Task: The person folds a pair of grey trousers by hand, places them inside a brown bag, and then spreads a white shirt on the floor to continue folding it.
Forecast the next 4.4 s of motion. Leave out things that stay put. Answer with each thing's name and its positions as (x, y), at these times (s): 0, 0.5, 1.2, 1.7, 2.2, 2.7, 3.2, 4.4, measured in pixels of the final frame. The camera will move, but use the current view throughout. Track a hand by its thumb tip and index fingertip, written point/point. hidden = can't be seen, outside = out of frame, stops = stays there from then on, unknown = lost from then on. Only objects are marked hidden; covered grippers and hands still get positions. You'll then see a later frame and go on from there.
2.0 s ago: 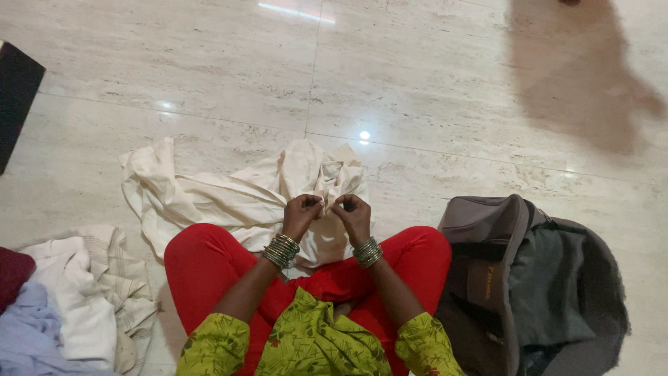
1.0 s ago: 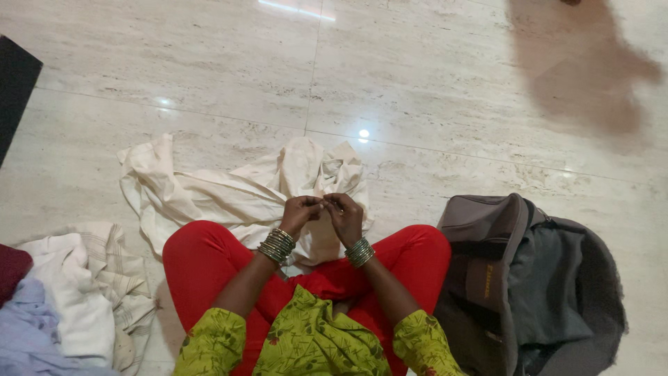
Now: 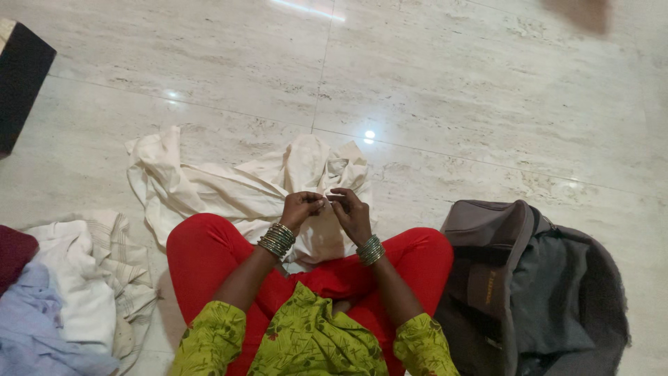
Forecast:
white collared shirt: (271, 192) (269, 192) (269, 193) (267, 195) (267, 193) (267, 199) (268, 202) (299, 206)
left hand: (321, 201)/(322, 199) (320, 201)/(323, 197) (317, 199)/(320, 206) (317, 202)/(315, 198) (323, 229)/(322, 217) (303, 192)/(312, 178) (308, 197)/(308, 188) (288, 170)/(285, 165)
right hand: (334, 202)/(334, 191) (327, 203)/(333, 197) (324, 205)/(326, 198) (320, 205)/(322, 197) (339, 195)/(339, 191) (357, 189)/(361, 167) (356, 195)/(366, 192) (375, 201)/(379, 195)

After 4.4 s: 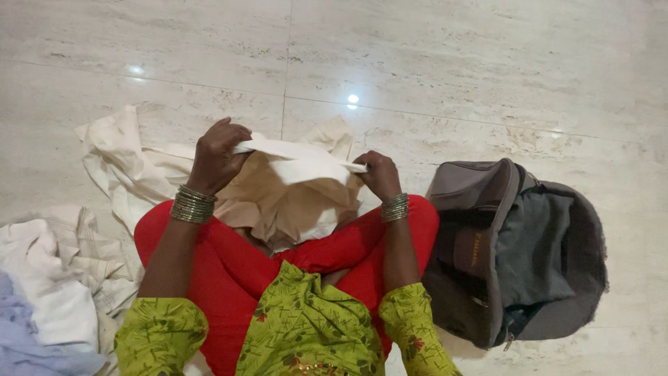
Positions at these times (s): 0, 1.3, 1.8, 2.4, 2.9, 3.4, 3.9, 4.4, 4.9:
white collared shirt: (271, 183) (274, 142) (271, 147) (270, 150) (269, 149) (263, 147) stops
left hand: (253, 146)/(249, 140) (275, 178)/(266, 164) (278, 182)/(269, 177) (261, 165)/(261, 163) (250, 140)/(247, 139) (283, 160)/(278, 162) (283, 157)/(280, 159) (285, 159)/(285, 163) (286, 162)/(286, 165)
right hand: (353, 169)/(358, 163) (322, 176)/(331, 163) (335, 168)/(333, 158) (320, 165)/(328, 161) (326, 164)/(328, 154) (304, 157)/(310, 150) (294, 156)/(298, 151) (298, 149)/(302, 149) (297, 162)/(301, 161)

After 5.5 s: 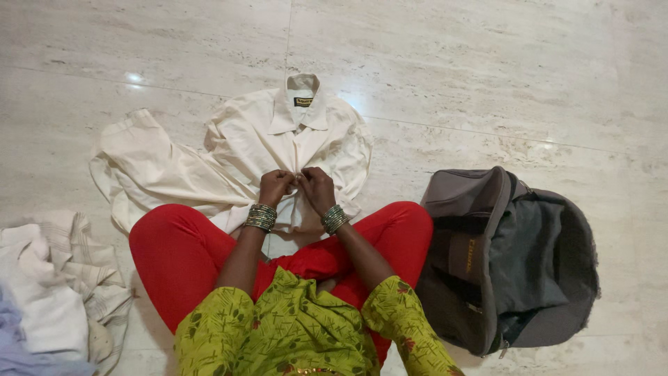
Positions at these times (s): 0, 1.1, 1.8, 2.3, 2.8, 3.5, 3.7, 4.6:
white collared shirt: (266, 159) (267, 166) (266, 164) (266, 163) (261, 156) (273, 172) (269, 138) (267, 135)
left hand: (292, 176)/(295, 178) (293, 179)/(295, 186) (297, 178)/(292, 180) (295, 177)/(293, 178) (281, 168)/(275, 164) (244, 123)/(234, 121) (256, 99)/(235, 65) (234, 135)/(232, 135)
right hand: (300, 176)/(305, 172) (296, 182)/(300, 180) (297, 180)/(301, 177) (300, 181)/(300, 175) (338, 158)/(355, 146) (359, 143)/(365, 142) (358, 123)/(382, 99) (366, 133)/(368, 132)

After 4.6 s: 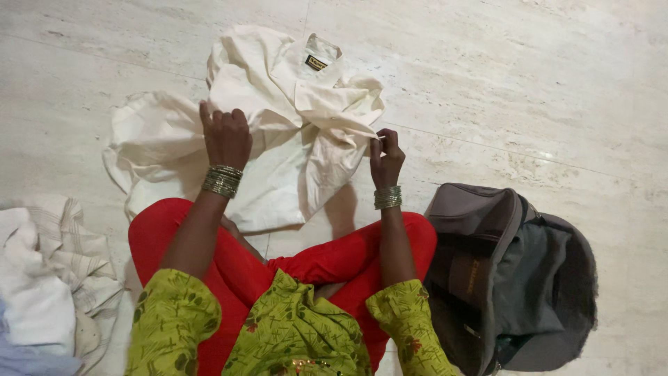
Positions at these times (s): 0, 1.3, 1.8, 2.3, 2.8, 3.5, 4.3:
left hand: (238, 128)/(236, 127) (295, 164)/(292, 161) (295, 159)/(295, 163) (296, 160)/(298, 164) stops
right hand: (376, 139)/(379, 137) (298, 174)/(312, 165) (310, 163)/(308, 168) (305, 168)/(307, 160) stops

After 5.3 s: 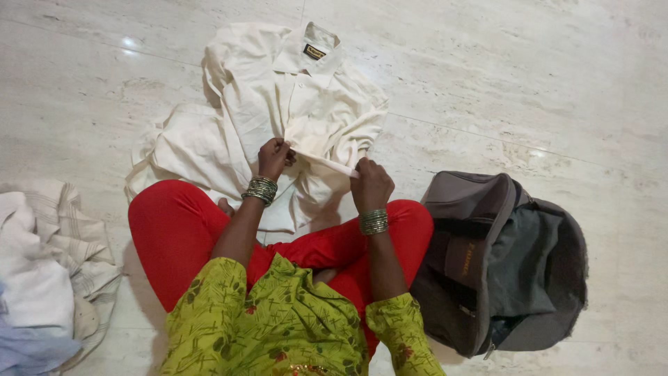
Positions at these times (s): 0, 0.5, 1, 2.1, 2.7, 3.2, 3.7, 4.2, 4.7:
white collared shirt: (277, 125) (275, 128) (276, 129) (281, 129) (281, 121) (294, 117) (293, 121) stops
left hand: (288, 142)/(289, 145) (273, 134)/(276, 137) (275, 139)/(278, 141) (285, 152)/(277, 150) (289, 159)/(286, 149) (298, 173)/(289, 162) (277, 169)/(279, 167) (290, 185)/(286, 183) (284, 184)/(283, 182)
right hand: (356, 168)/(360, 168) (351, 173)/(355, 174) (362, 182)/(369, 178) (326, 158)/(336, 146) (322, 147)/(338, 124) (350, 128)/(361, 119) (320, 169)/(326, 163) (328, 171)/(330, 168) (329, 165)/(334, 163)

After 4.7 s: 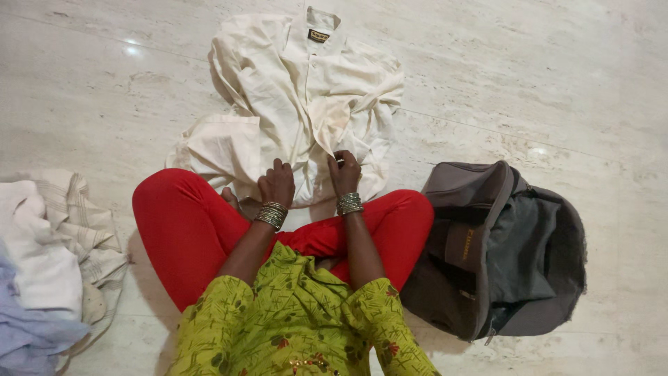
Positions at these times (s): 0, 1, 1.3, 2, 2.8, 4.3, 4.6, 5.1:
left hand: (287, 175)/(285, 173) (305, 171)/(304, 169) (308, 173)/(303, 171) (306, 169)/(305, 168) (303, 169)/(305, 168) (290, 192)/(289, 187) (283, 197)/(282, 198) (287, 213)/(288, 211)
right hand: (331, 156)/(335, 155) (324, 160)/(328, 158) (319, 167)/(323, 166) (314, 165)/(317, 162) (311, 169)/(310, 168) (312, 191)/(319, 185) (327, 187)/(327, 185) (321, 192)/(322, 188)

